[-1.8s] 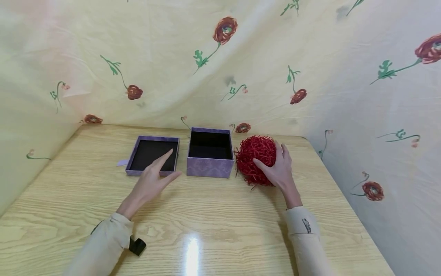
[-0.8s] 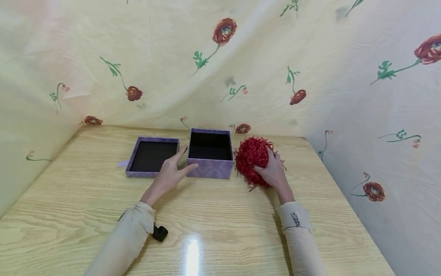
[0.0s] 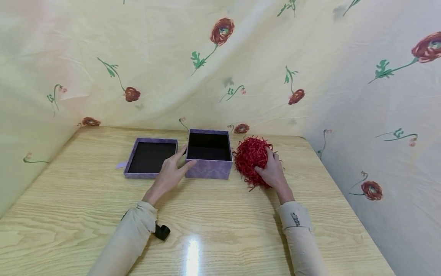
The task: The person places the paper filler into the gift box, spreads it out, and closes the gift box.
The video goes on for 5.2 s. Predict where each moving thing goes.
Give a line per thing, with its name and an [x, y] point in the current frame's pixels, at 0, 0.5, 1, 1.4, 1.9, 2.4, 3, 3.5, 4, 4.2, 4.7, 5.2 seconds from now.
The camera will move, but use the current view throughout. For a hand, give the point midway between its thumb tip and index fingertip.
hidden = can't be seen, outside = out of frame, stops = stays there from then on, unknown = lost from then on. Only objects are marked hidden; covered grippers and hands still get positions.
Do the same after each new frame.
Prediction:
red shredded paper filler: [254, 161] [255, 160] [258, 155] [260, 148] [255, 134] [242, 130] [224, 135] [216, 137] [213, 141] [213, 141] stops
right hand: [269, 157] [269, 156] [273, 151] [275, 146] [272, 130] [258, 127] [240, 130] [230, 130] [227, 133] [226, 133] [228, 135] [228, 138]

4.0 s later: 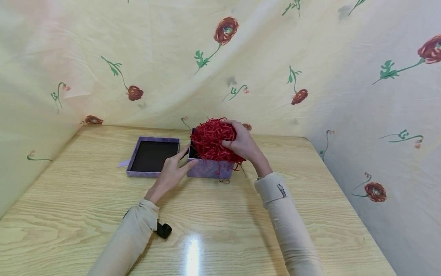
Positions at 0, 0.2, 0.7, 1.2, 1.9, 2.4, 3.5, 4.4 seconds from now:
red shredded paper filler: [216, 140] [216, 141] [216, 142] [215, 144] [211, 144] [208, 144] stops
right hand: [229, 133] [229, 132] [231, 135] [231, 138] [220, 140] [216, 140] [214, 143] [214, 144]

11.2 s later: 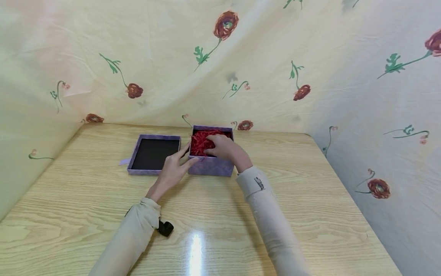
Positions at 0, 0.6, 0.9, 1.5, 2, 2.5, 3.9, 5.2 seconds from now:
left hand: [201, 149] [200, 149] [201, 149] [201, 149] [201, 149] [201, 149] [201, 149] [160, 149]
right hand: [211, 145] [210, 145] [209, 143] [203, 145] [205, 147] [205, 149] [209, 138] [198, 157]

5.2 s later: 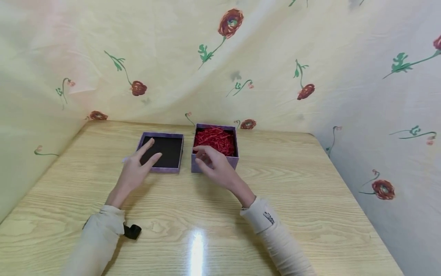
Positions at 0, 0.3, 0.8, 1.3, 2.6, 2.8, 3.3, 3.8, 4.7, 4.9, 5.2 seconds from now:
purple gift box lid: [158, 153] [158, 153] [158, 153] [158, 152] [157, 153] [156, 153] [155, 149] [155, 144] [158, 134] [163, 132] [171, 130]
left hand: [163, 147] [152, 150] [147, 156] [144, 160] [146, 159] [145, 160] [142, 156] [143, 151] [145, 142] [149, 140] [158, 138]
right hand: [201, 155] [194, 162] [188, 166] [183, 162] [180, 160] [180, 159] [180, 156] [182, 152] [186, 144] [190, 142] [199, 139]

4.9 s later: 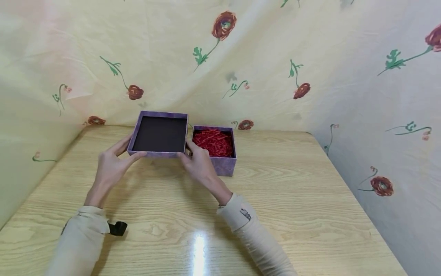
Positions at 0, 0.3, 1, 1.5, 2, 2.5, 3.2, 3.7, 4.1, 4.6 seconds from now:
purple gift box lid: [159, 134] [168, 132] [188, 130] [199, 129] [208, 129] [212, 127] [214, 120] [218, 118] stops
left hand: [146, 142] [155, 140] [176, 136] [189, 135] [198, 134] [201, 133] [201, 130] stops
right hand: [187, 144] [196, 141] [216, 138] [228, 137] [236, 137] [240, 136] [244, 126] [244, 121] [243, 120] [249, 118]

